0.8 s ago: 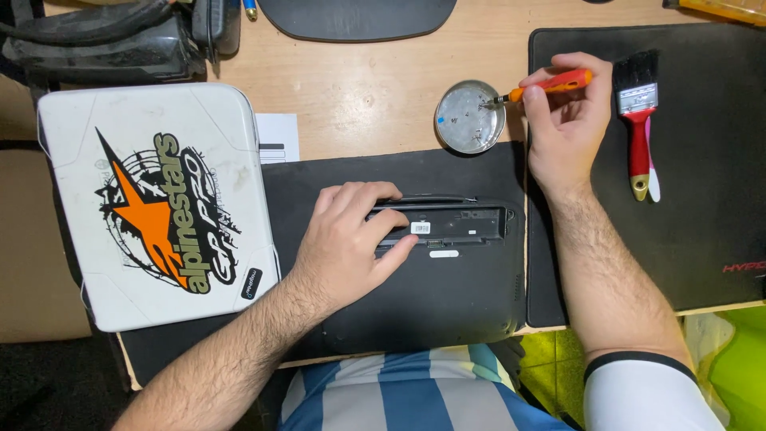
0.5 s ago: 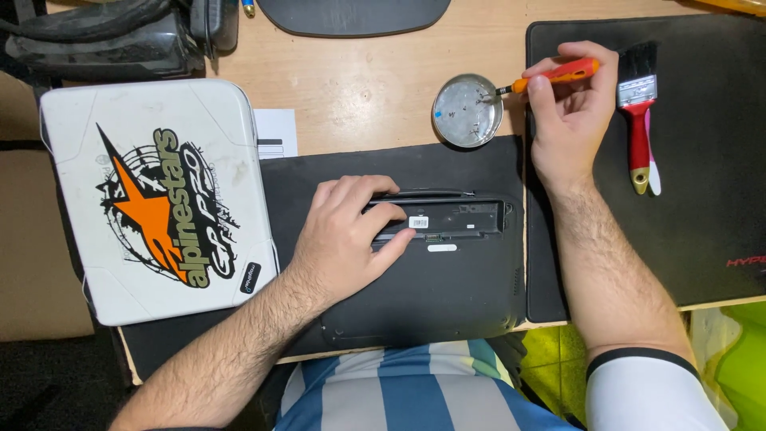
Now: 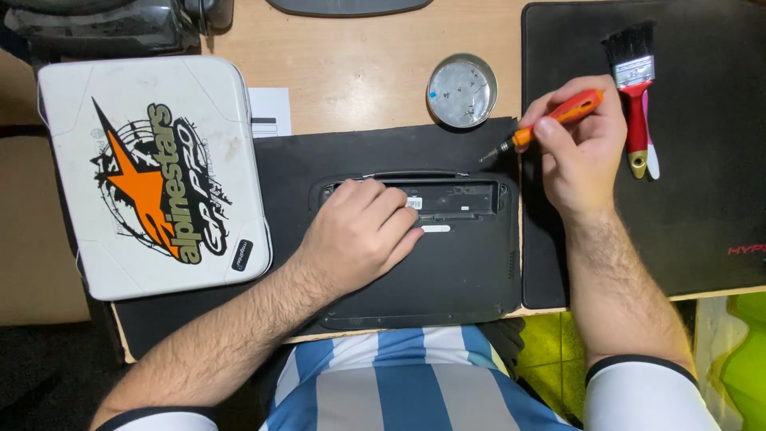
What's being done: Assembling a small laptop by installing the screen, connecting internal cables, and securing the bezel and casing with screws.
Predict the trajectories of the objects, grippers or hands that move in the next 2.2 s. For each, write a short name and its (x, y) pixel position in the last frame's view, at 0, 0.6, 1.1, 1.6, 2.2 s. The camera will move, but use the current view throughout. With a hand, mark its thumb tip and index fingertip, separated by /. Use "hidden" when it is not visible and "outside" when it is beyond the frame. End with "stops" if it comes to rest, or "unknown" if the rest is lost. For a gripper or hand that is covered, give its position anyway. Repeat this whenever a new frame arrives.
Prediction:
orange and red screwdriver: (549, 122) (516, 168) (517, 181) (515, 188) (512, 188)
left hand: (421, 225)/(404, 220) (460, 247)/(459, 200) (467, 259)/(463, 194) (467, 260)/(461, 191) (470, 257)/(459, 186)
right hand: (534, 118)/(554, 101) (495, 177)/(516, 161) (491, 187)/(515, 173) (486, 191)/(511, 183) (485, 191)/(508, 180)

